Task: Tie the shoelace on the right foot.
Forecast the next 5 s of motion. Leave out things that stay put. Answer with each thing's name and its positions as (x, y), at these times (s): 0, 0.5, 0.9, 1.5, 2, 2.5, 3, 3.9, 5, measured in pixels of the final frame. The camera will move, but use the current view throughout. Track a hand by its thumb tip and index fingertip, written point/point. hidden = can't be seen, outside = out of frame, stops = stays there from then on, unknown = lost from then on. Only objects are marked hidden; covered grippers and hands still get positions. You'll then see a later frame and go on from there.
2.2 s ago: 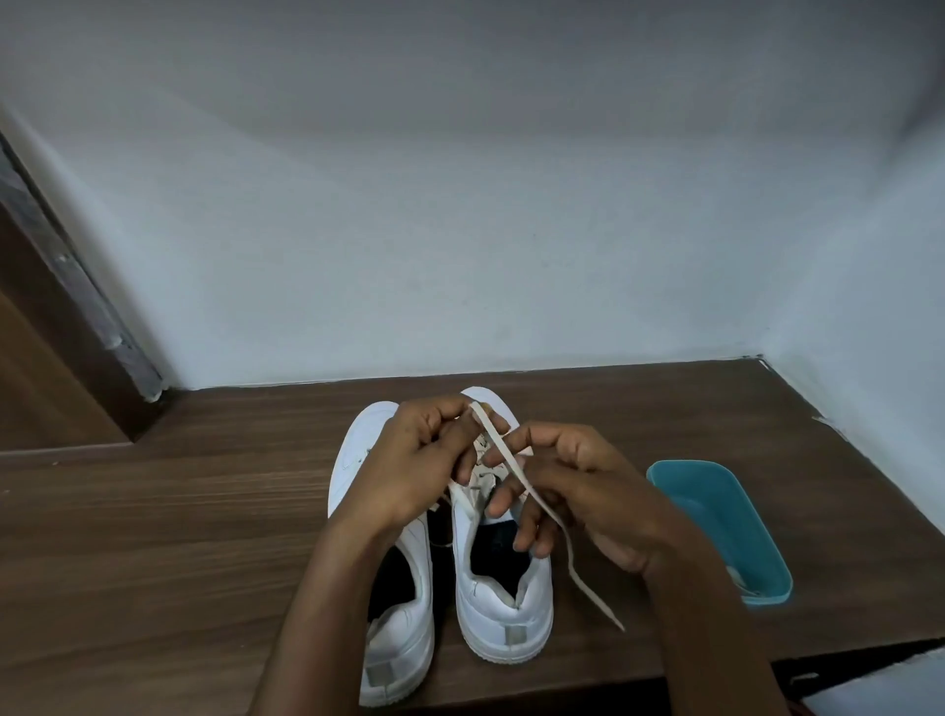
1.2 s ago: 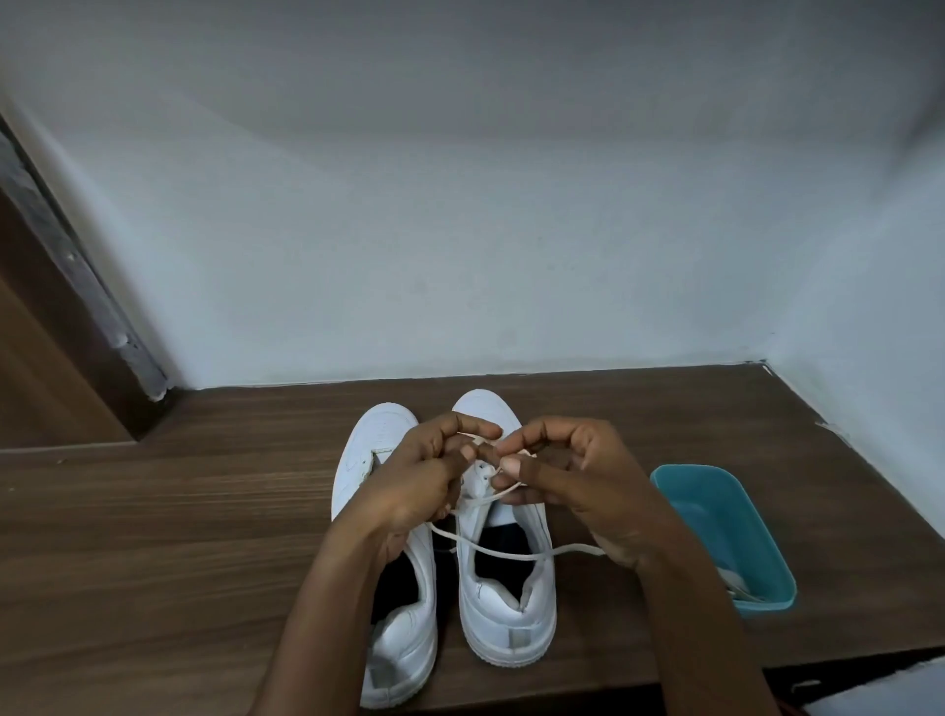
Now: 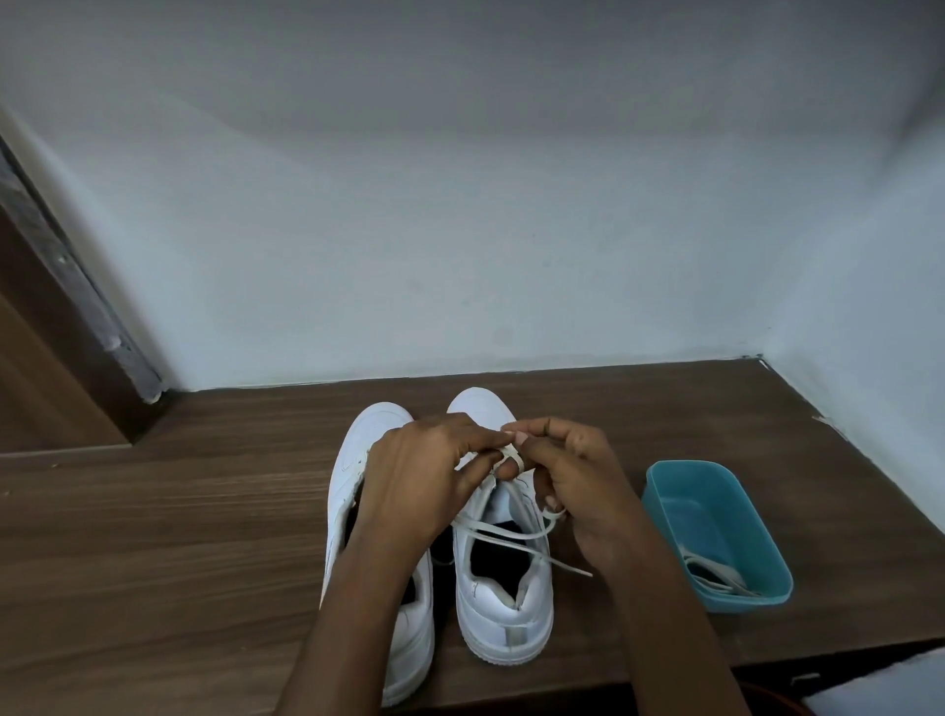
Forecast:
cream shoelace: (502, 480) (502, 464) (500, 463) (484, 471) (488, 458) (505, 454) (494, 458) (492, 475) (500, 467)
left hand: (500, 452)/(510, 442) (476, 441)/(478, 445) (468, 456)/(475, 468) (469, 451)/(481, 464) (471, 437)/(477, 433) (462, 439)/(473, 444) (471, 438)/(477, 445) (434, 469)/(440, 478) (489, 411)/(493, 445)
right hand: (518, 435)/(505, 432) (617, 409)/(616, 385) (619, 392)/(656, 384) (469, 484)/(487, 468) (496, 449)/(507, 468) (724, 392)/(742, 429) (505, 467)/(511, 439) (564, 473)/(582, 481) (531, 416)/(507, 433)

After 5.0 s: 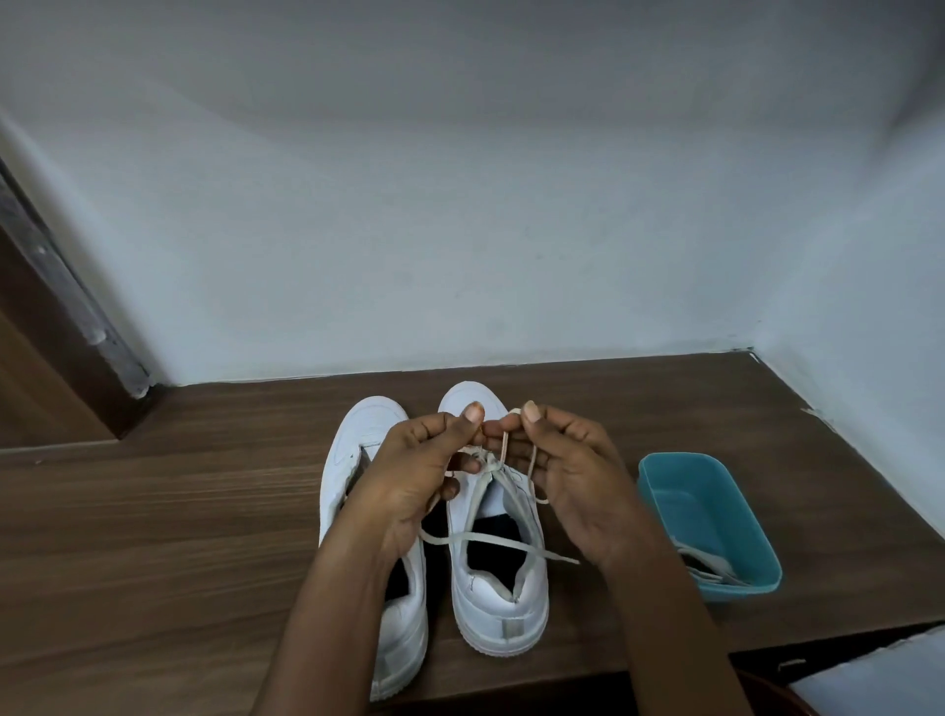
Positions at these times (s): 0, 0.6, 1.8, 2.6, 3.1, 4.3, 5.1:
left hand: (482, 404)/(486, 439) (484, 437)/(501, 428) (493, 435)/(479, 431) (488, 453)/(502, 441) (478, 436)/(484, 457) (438, 431)/(446, 447) (422, 440)/(418, 458)
right hand: (525, 409)/(500, 427) (513, 424)/(489, 412) (500, 423)/(488, 432) (502, 426)/(502, 412) (489, 473)/(496, 446) (522, 454)/(535, 466) (535, 480)/(543, 486)

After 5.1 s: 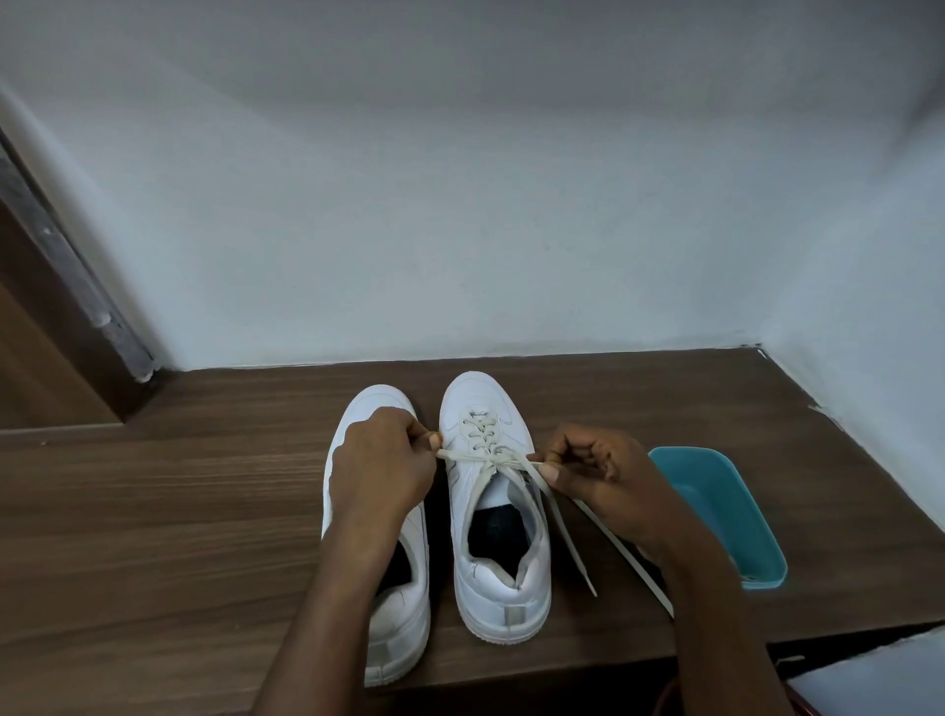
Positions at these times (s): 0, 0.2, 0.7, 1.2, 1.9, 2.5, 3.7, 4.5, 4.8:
cream shoelace: (495, 459) (496, 457) (489, 459) (508, 467) (507, 458) (505, 455) (497, 458) (507, 460) (519, 460)
white sneaker: (496, 512) (496, 512) (496, 512) (496, 512) (496, 512) (496, 512) (496, 512) (497, 510) (519, 515)
left hand: (428, 429)/(423, 447) (455, 419)/(450, 433) (473, 444)/(490, 432) (504, 461)/(496, 443) (501, 473)/(508, 437) (468, 448)/(474, 420) (460, 473)/(460, 469) (486, 415)/(485, 422) (492, 444)/(490, 423)
right hand: (541, 471)/(549, 477) (533, 451)/(544, 455) (498, 496)/(507, 455) (510, 523)/(536, 514) (520, 489)/(523, 469) (536, 448)/(532, 436) (527, 472)/(537, 472) (526, 450)/(538, 461) (541, 458)/(555, 470)

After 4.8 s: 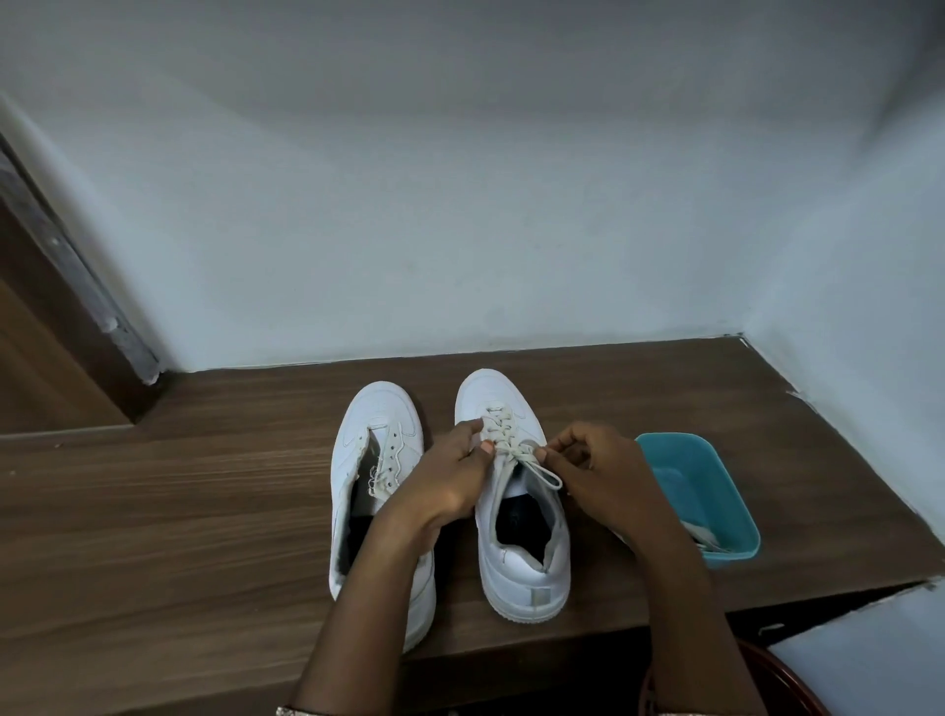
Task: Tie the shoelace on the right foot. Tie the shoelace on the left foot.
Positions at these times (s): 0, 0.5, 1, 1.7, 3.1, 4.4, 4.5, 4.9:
cream shoelace: (514, 449) (540, 463) (529, 460) stops
cream shoelace: (701, 536) (687, 530) (676, 525) (690, 452) (340, 550) (439, 552) (442, 542) (413, 523)
left hand: (488, 434)/(485, 415) (501, 448)/(516, 436) (649, 508)/(661, 497) (698, 481)/(678, 446) (274, 381)/(341, 404) (407, 445)/(421, 460) (419, 448)/(426, 472) (360, 405)/(344, 421)
right hand: (534, 446)/(547, 457) (663, 477)/(661, 470) (680, 518)/(683, 489) (696, 439)/(701, 439) (303, 504)/(317, 435) (362, 402)/(357, 405) (387, 384)/(374, 389) (418, 388)/(417, 373)

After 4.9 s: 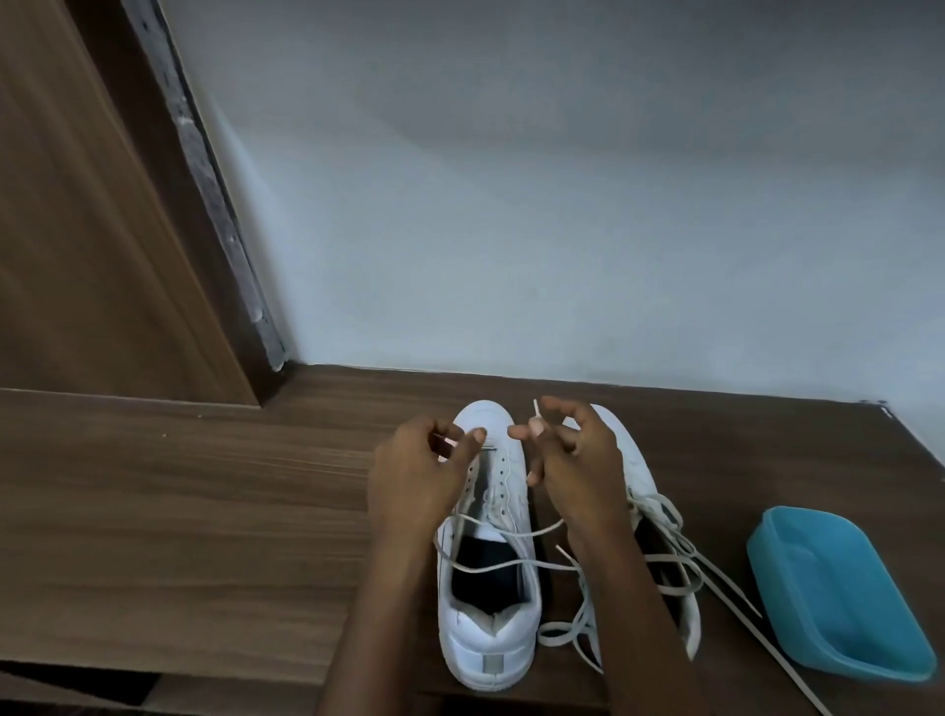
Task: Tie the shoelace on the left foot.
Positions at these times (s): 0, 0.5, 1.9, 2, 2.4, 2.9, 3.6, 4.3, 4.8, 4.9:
cream shoelace: (524, 558) (510, 565) (480, 551) (480, 552) (478, 548) (476, 548) (516, 466) (476, 455) stops
left hand: (479, 427)/(460, 439) (471, 457)/(471, 459) (460, 453)/(466, 450) (462, 450)/(465, 450) (459, 447)/(458, 457) (460, 453)/(465, 454) (328, 409)/(340, 410) (378, 392)/(386, 396) (286, 404)/(296, 397) (299, 402)/(314, 399)
right hand: (539, 418)/(538, 403) (494, 445)/(495, 443) (472, 458)/(473, 453) (471, 460)/(474, 452) (479, 457)/(476, 455) (481, 455)/(483, 455) (512, 436)/(508, 436) stops

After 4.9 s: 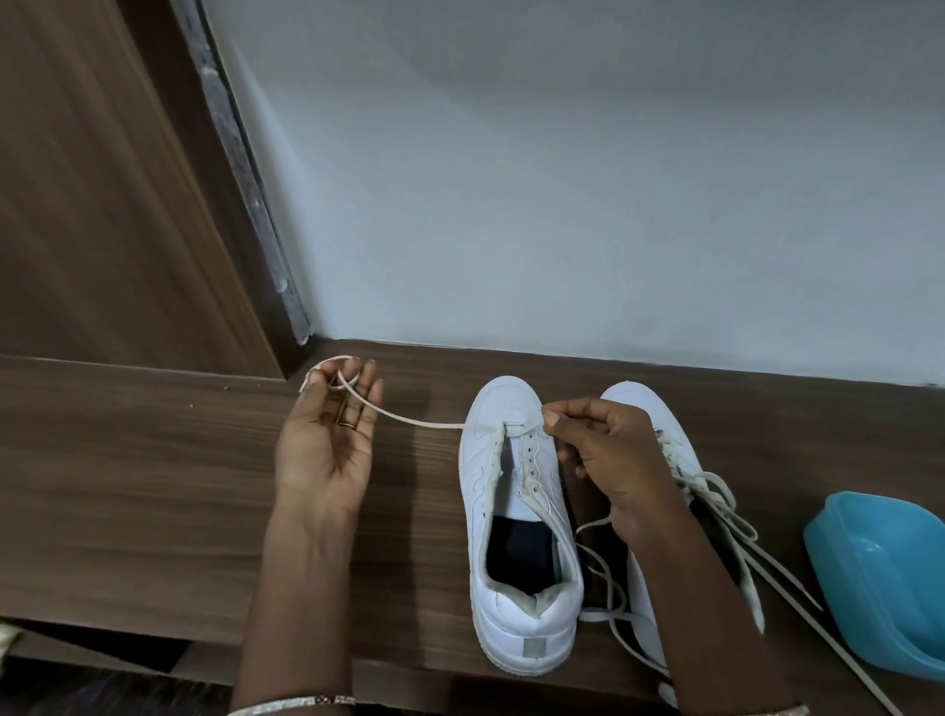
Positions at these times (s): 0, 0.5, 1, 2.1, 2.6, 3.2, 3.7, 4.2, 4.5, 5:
cream shoelace: (505, 428) (504, 429) (506, 429) (550, 395) (566, 415) (513, 420) (512, 400) (493, 396) (484, 401) (476, 403)
left hand: (326, 370)/(342, 366) (468, 422)/(470, 413) (399, 398)/(404, 395) (474, 413)/(471, 431) (567, 412)/(573, 412) (443, 379)/(437, 374) (474, 378)/(486, 384) (408, 384)/(422, 398) (388, 393)/(397, 401) (361, 402)/(367, 408)
right hand: (549, 415)/(546, 411) (539, 419)/(532, 413) (549, 417)/(544, 412) (671, 370)/(655, 360) (586, 407)/(582, 398) (620, 393)/(614, 387) (585, 416)/(578, 405) (593, 405)/(594, 397) (604, 405)/(606, 387) (595, 413)/(601, 388)

